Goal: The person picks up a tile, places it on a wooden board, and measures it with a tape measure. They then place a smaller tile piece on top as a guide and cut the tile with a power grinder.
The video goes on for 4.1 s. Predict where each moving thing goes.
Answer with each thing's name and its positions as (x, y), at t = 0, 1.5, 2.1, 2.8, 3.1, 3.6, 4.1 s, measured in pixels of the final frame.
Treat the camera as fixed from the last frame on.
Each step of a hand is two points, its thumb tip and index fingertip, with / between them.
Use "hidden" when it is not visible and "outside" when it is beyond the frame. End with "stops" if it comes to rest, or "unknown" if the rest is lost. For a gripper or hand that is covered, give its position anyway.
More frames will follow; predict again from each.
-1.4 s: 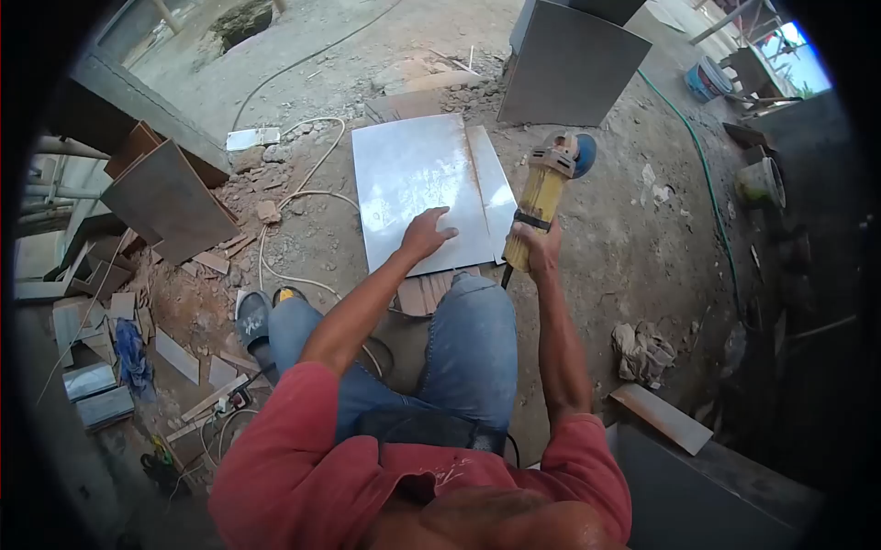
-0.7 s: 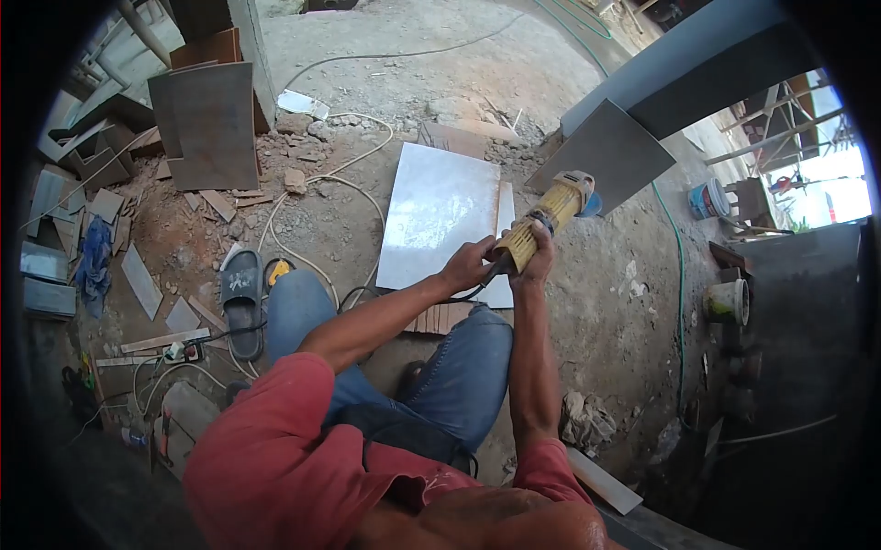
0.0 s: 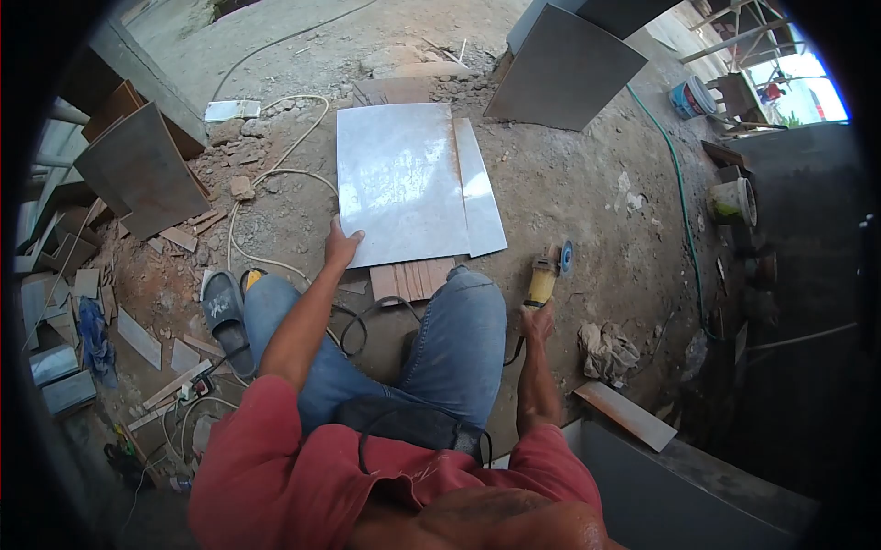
trimmed white tile with brown back: (399, 184) (401, 180) (400, 175) (391, 181) (386, 180) (332, 179) (239, 256)
left hand: (361, 232)/(339, 214) (346, 238)/(344, 238) (347, 248)/(346, 247) (319, 218)/(319, 227) (314, 212)/(310, 214) (257, 231)/(261, 232) (187, 324)/(199, 317)
right hand: (523, 308)/(551, 298) (444, 206)/(464, 189) (446, 236)/(463, 237) (426, 219)/(442, 234) (423, 218)/(437, 237) (386, 203)/(399, 228) (278, 258)/(296, 270)

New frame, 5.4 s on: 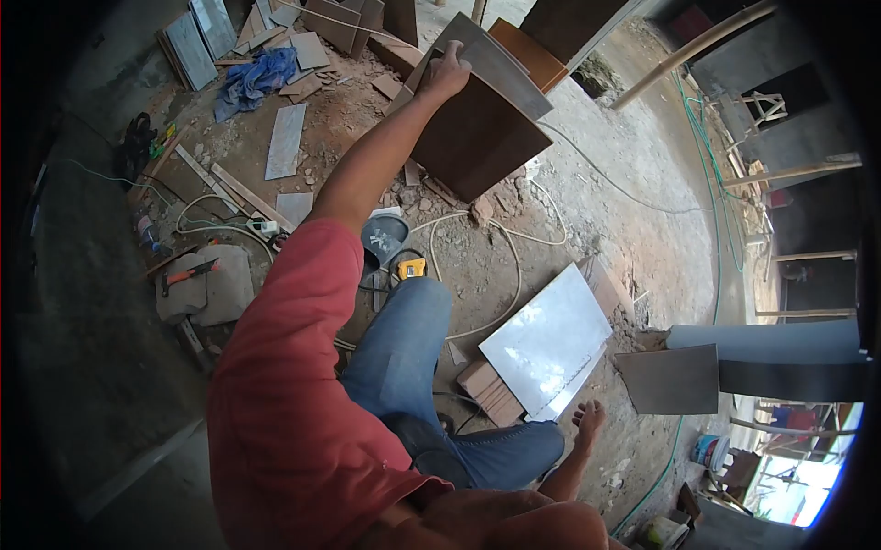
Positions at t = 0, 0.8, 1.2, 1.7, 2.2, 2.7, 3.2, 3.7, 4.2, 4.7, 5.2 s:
trimmed white tile with brown back: (546, 338) (554, 339) (558, 339) (535, 303) (402, 212) (428, 165) (482, 132) stops
large square glossy white tile: (670, 379) (670, 379) (670, 379) (670, 379) (670, 379) (670, 379) (670, 379) (670, 379) (670, 379) (671, 377) (655, 396)
left hand: (465, 60)/(452, 46) (510, 127)/(515, 103) (512, 335)/(496, 330) (491, 276)/(488, 284) (345, 181)/(350, 188) (385, 94)/(391, 101) (480, 50)/(453, 49) (492, 65)/(472, 53) (514, 379)/(544, 352) unknown
right hand: (589, 400)/(590, 399) (540, 405)/(542, 406) (553, 398)/(548, 401) (572, 377)/(559, 386) (452, 261)/(446, 267) (493, 206)/(481, 204) (586, 469)/(592, 468) (463, 549)/(459, 549) (625, 434)/(631, 434) (709, 364)/(720, 354) (690, 413)/(692, 410)

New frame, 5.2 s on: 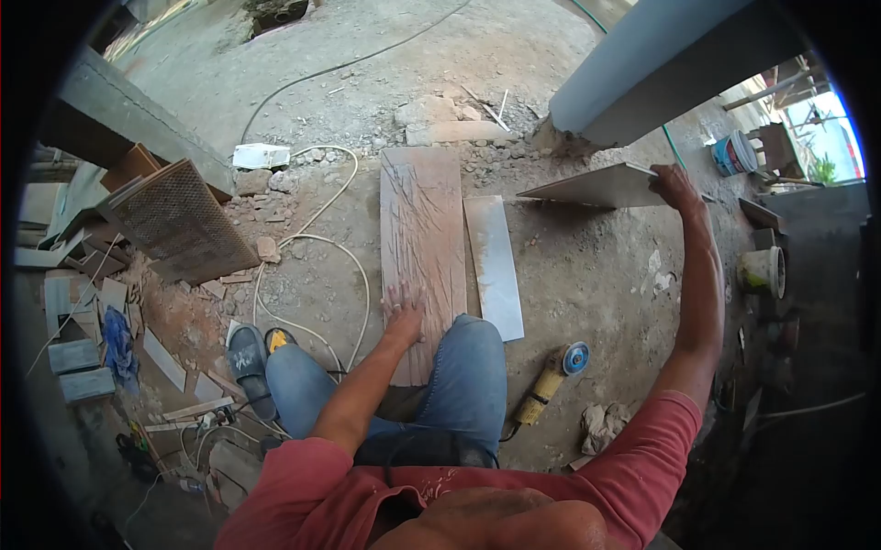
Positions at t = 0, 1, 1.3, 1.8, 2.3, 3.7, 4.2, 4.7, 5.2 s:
large square glossy white tile: (606, 187) (524, 234) (446, 254) (413, 265) (422, 269) (433, 261) (427, 264) (420, 266) (420, 266)
yellow tape measure: (277, 340) (277, 340) (277, 340) (277, 340) (277, 340) (286, 342) (269, 316) (398, 380) (320, 364)
left hand: (422, 340)/(422, 289) (350, 299)/(383, 289) (331, 308)/(329, 288) (329, 309)/(325, 293) (338, 303)/(336, 291) (288, 354)/(278, 332) (264, 339)/(266, 309) (407, 390)/(402, 370) (331, 366)/(330, 358)
right hand: (655, 186)/(653, 180) (646, 288)/(662, 249) (517, 240)/(527, 228) (487, 261)/(489, 241) (502, 326)/(514, 311) (472, 355)/(490, 325) (478, 355)/(485, 329) (409, 376)/(408, 375) (431, 352)/(434, 349)

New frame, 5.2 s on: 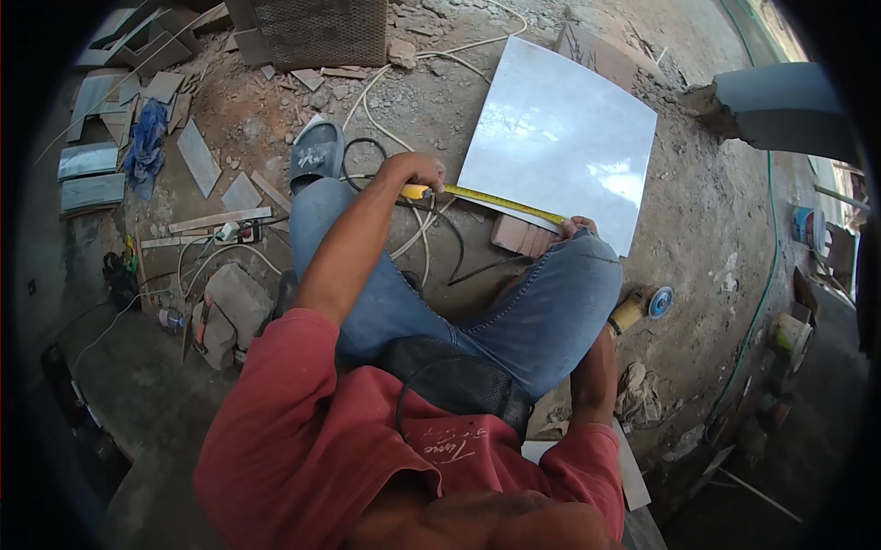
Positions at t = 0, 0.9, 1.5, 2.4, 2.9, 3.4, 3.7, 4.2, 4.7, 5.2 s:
yellow tape measure: (416, 191) (430, 189) stops
left hand: (437, 194)/(435, 187) (445, 190)/(453, 189) (446, 189)/(453, 186) (446, 194)/(453, 189) stops
right hand: (568, 220)/(569, 219) (561, 229)/(565, 226) (558, 229)/(561, 228) stops

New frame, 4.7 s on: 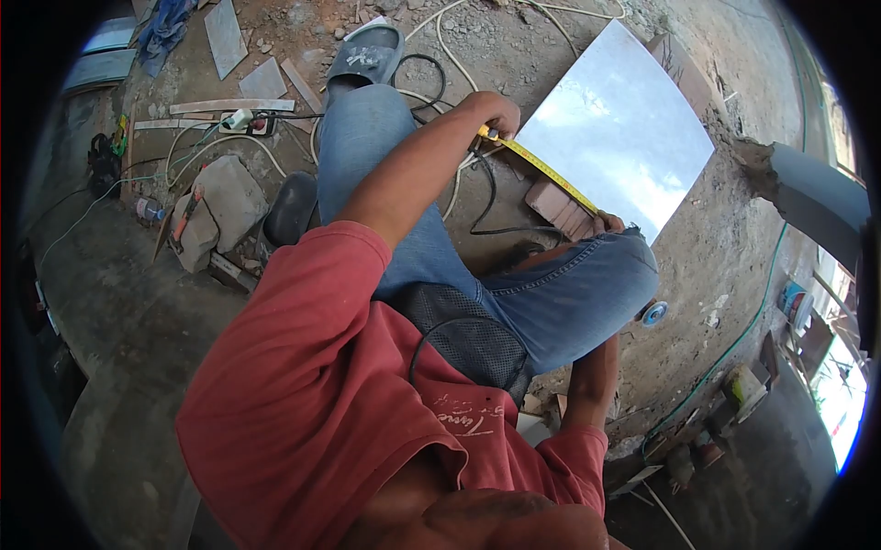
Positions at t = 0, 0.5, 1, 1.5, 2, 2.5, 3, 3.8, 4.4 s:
yellow tape measure: (487, 132) (486, 132) (483, 136) (477, 136) (476, 136) (480, 133) (577, 43) (582, 16) (576, 11)
left hand: (498, 139)/(498, 141) (502, 139)/(503, 140) (500, 140)/(502, 139) (502, 141)/(502, 137) (500, 139)/(501, 137) (511, 135)/(510, 132) (613, 54)/(609, 50) (616, 32)/(606, 27) (603, 22)/(599, 23)
right hand: (590, 221)/(591, 221) (591, 219)/(593, 219) (592, 218)/(594, 218) (592, 214)/(593, 214) (590, 220)/(591, 220) (613, 208)/(613, 207) (718, 171)/(719, 171) (702, 130)/(703, 131) (683, 109)/(683, 107)

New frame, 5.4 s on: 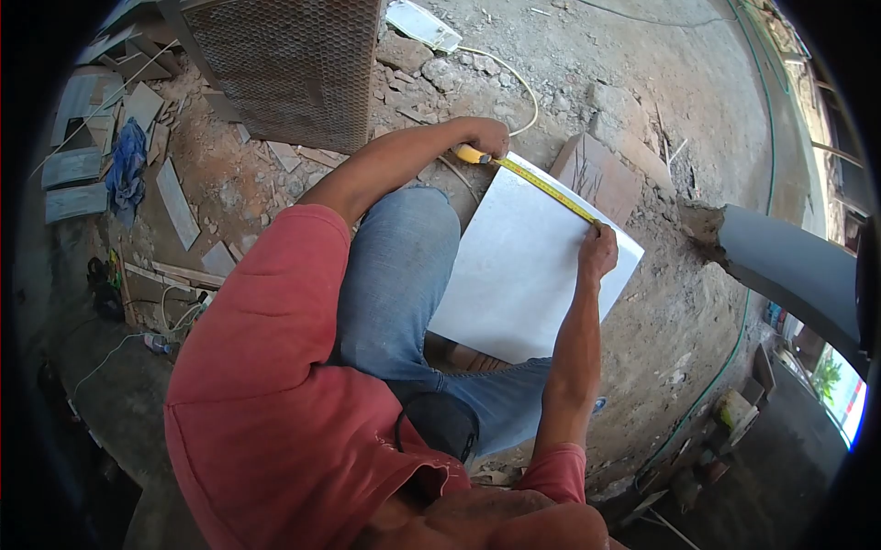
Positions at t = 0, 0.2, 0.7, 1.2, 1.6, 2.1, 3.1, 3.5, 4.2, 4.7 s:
narrow white tile strip: hidden hidden hidden hidden hidden hidden hidden (604, 316) (603, 312) (651, 375)
yellow tape measure: (471, 154) (471, 153) (468, 154) (467, 153) (468, 154) (465, 152) (388, 192) (362, 207) stops
left hand: (495, 160)/(495, 159) (495, 160)/(496, 159) (497, 159)/(494, 159) (495, 159)/(494, 157) (496, 159)/(495, 156) (497, 160)/(495, 159) (384, 203)/(391, 200) (368, 227)/(366, 213) (448, 279)/(441, 248) (456, 282)/(447, 267)
right hand: (594, 227)/(597, 225) (595, 224)/(596, 227) (594, 228)/(595, 228) (597, 223)/(598, 221) (593, 230)/(595, 227) (618, 200)/(619, 197) (614, 361)/(616, 354) (567, 364)/(588, 359) (584, 348)/(588, 343) (626, 413)/(622, 408)

